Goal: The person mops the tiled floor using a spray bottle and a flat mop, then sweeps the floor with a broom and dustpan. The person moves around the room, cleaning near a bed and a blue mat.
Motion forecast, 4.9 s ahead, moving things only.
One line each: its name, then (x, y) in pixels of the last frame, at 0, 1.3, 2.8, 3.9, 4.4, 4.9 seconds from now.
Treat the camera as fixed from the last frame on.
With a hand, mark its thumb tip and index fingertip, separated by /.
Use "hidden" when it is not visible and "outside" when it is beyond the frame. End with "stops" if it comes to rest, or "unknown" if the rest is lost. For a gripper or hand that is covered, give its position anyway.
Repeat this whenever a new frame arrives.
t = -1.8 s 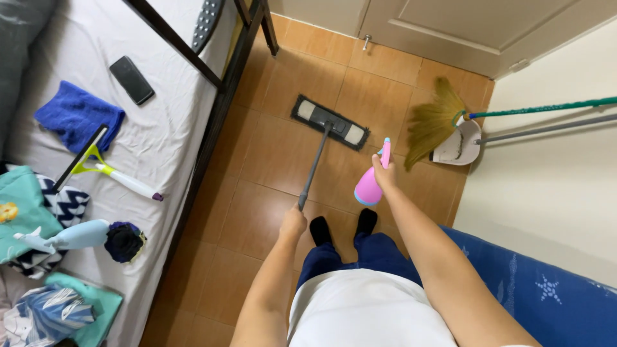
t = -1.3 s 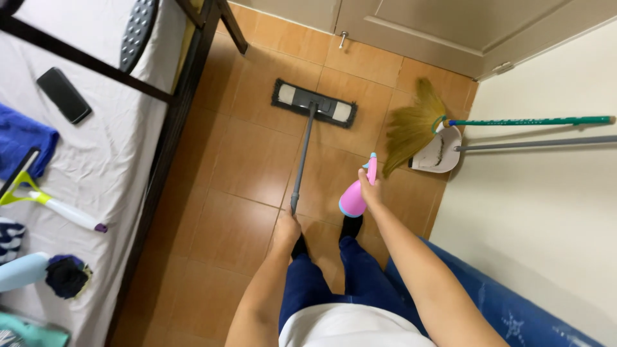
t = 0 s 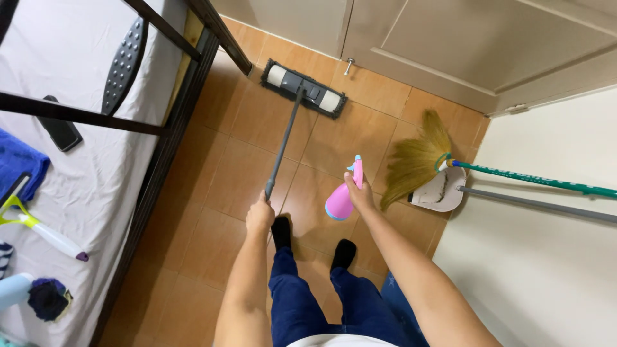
gray flat mop: (303, 90) (299, 133) (335, 172) (369, 111) (327, 183) (327, 244)
pink spray bottle: (343, 196) (322, 230) (358, 265) (370, 229) (313, 272) (302, 314)
left hand: (269, 201)/(264, 190) (248, 219)/(251, 211) (296, 255)/(297, 249) (316, 199)/(315, 187) (256, 252)/(259, 241) (241, 303)/(246, 287)
right hand: (346, 174)/(352, 167) (331, 210)/(330, 218) (371, 249)/(368, 258) (383, 209)/(383, 210) (327, 255)/(326, 258) (319, 300)/(315, 307)

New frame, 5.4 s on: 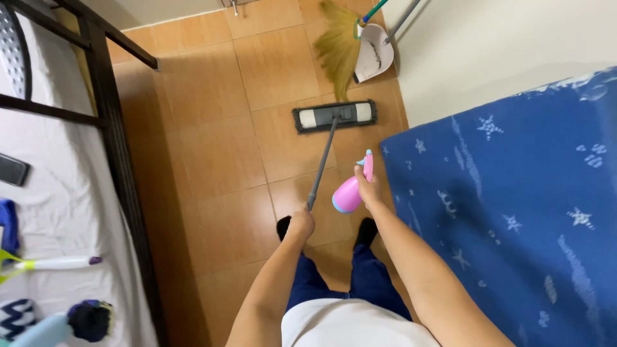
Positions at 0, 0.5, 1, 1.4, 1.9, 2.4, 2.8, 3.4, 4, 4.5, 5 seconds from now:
gray flat mop: (335, 116) (352, 103) (331, 127) (310, 163) (295, 161) (281, 121) (271, 84) (260, 55) (268, 56) (266, 61) (255, 43)
pink spray bottle: (351, 190) (394, 196) (380, 232) (361, 257) (346, 243) (350, 188) (313, 137) (273, 49) outside outside outside
left hand: (310, 212)/(306, 204) (361, 199)/(356, 192) (335, 243)/(332, 240) (324, 309)/(319, 306) (318, 301)/(312, 297) (307, 232)/(303, 231) (273, 174)/(271, 173) (211, 55)/(210, 60) outside outside outside
right hand: (357, 167)/(358, 176) (396, 175)/(397, 172) (378, 210)/(379, 200) (354, 237)/(358, 235) (336, 223)/(343, 221) (340, 168)/(346, 161) (302, 115)/(312, 125) (264, 22)/(274, 36) outside outside outside

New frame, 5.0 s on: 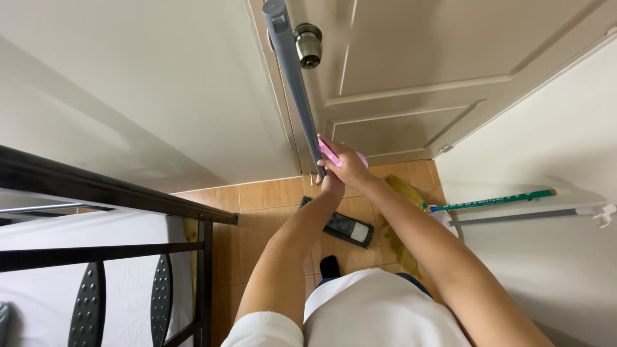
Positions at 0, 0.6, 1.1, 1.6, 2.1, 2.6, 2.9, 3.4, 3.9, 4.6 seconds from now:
gray flat mop: (337, 223) (336, 223) (332, 226) (308, 234) stops
pink spray bottle: (339, 157) (335, 164) (339, 162) (351, 184) (377, 207) (450, 248) (494, 276) (510, 260) (508, 239) (485, 253)
grass broom with green handle: (431, 208) (431, 208) (431, 208) (431, 208) (431, 208) (431, 208) (431, 208) (431, 208) (425, 208) (409, 207)
left hand: (337, 181)/(337, 174) (336, 189)/(338, 186) (327, 165)/(321, 161) (306, 160)/(301, 159) (316, 169)/(298, 157) (422, 217)/(420, 212) (466, 247)/(462, 245) (493, 219)/(490, 222) (512, 192)/(508, 192) (469, 230)/(460, 222)
right hand: (319, 164)/(318, 135) (316, 158)/(320, 130) (319, 154)/(323, 128) (331, 170)/(341, 147) (364, 187)/(376, 168) (450, 222)/(455, 215) (497, 248)/(498, 244) (523, 241)/(523, 240) (520, 223)/(521, 221) (496, 234)/(495, 236)

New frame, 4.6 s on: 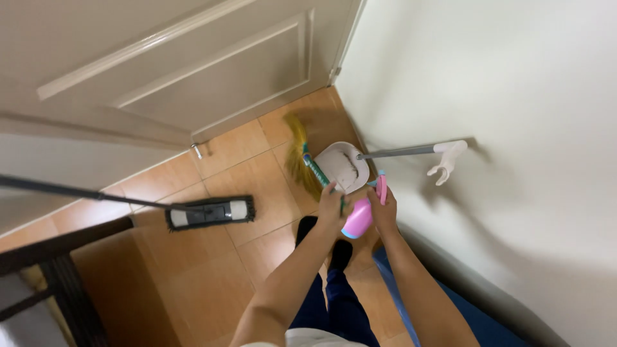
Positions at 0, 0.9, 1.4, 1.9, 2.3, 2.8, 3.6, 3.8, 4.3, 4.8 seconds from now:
pink spray bottle: (361, 214) (364, 230) (362, 248) (352, 276) (353, 308) (374, 315) (373, 328) (368, 330) (370, 335) outside
grass broom with green handle: (307, 158) (329, 125) (284, 179) (290, 205) (296, 213) (317, 206) (307, 227) (280, 239) (299, 235) (300, 290)
left hand: (341, 192)/(335, 181) (331, 185)/(330, 179) (300, 248)/(299, 245) (306, 282)/(301, 273) (320, 321)/(320, 317) (338, 313)/(342, 314) outside/(342, 343) outside outside outside
right hand: (369, 190)/(371, 190) (371, 207)/(372, 201) (363, 225)/(363, 230) (352, 256)/(352, 259) (354, 288)/(353, 283) (371, 295)/(371, 291) (364, 313)/(364, 306) (360, 315)/(361, 309) (361, 321)/(363, 313) outside

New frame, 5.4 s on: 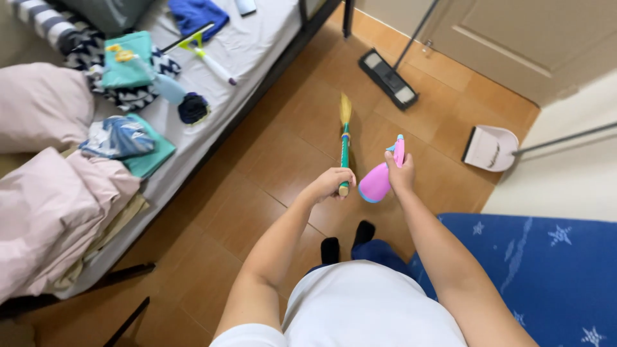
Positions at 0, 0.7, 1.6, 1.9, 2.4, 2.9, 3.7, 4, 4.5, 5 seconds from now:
pink spray bottle: (378, 177) (352, 125) (241, 51) (237, 55) (236, 56) (236, 56) (236, 56) (236, 56) hidden hidden
grass broom with green handle: (346, 135) (307, 125) (239, 79) (235, 80) (248, 80) (337, 102) (447, 97) (486, 82) (543, 42) (564, 43)
left hand: (351, 178)/(353, 184) (313, 142)/(317, 149) (251, 98)/(247, 95) (246, 94)/(242, 94) (265, 100)/(259, 101) (344, 122)/(350, 130) (417, 149)/(417, 144) (439, 119)/(439, 117) (483, 86)/(478, 86) (508, 77)/(506, 76)
right hand: (387, 153)/(396, 158) (359, 115)/(363, 114) (237, 39)/(242, 34) (229, 43)/(233, 37) (266, 76)/(270, 69) (348, 131)/(339, 139) (427, 153)/(423, 154) (472, 145)/(467, 146) (602, 112)/(599, 116) outside

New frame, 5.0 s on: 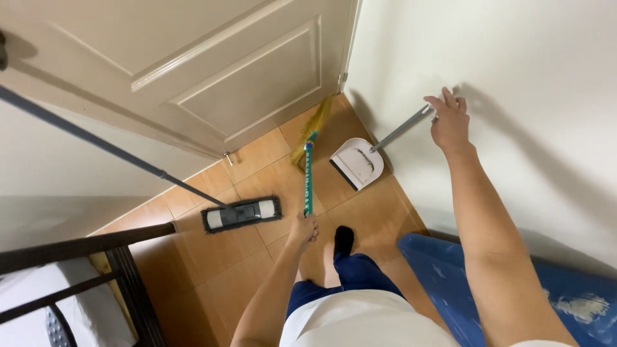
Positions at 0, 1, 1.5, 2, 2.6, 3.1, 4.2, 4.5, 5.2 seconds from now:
grass broom with green handle: (308, 146) (337, 151) (346, 163) (337, 167) (366, 246) (375, 235) (371, 286) (370, 291) (364, 334)
long-handled white dustpan: (358, 163) (371, 194) (365, 220) (364, 225) (358, 253) (361, 268) (356, 285) (358, 320) (370, 346)
left hand: (315, 215)/(313, 216) (296, 194)/(297, 193) (309, 193)/(310, 185) (286, 204)/(288, 196) (286, 244)/(292, 240) (327, 240)/(331, 229) (295, 290)/(297, 285) (318, 315)/(319, 308) (290, 343)/(293, 336)
right hand: (440, 121)/(428, 99) (419, 231)/(428, 241) (409, 252)/(422, 261) (403, 301)/(416, 306) outside outside outside outside outside

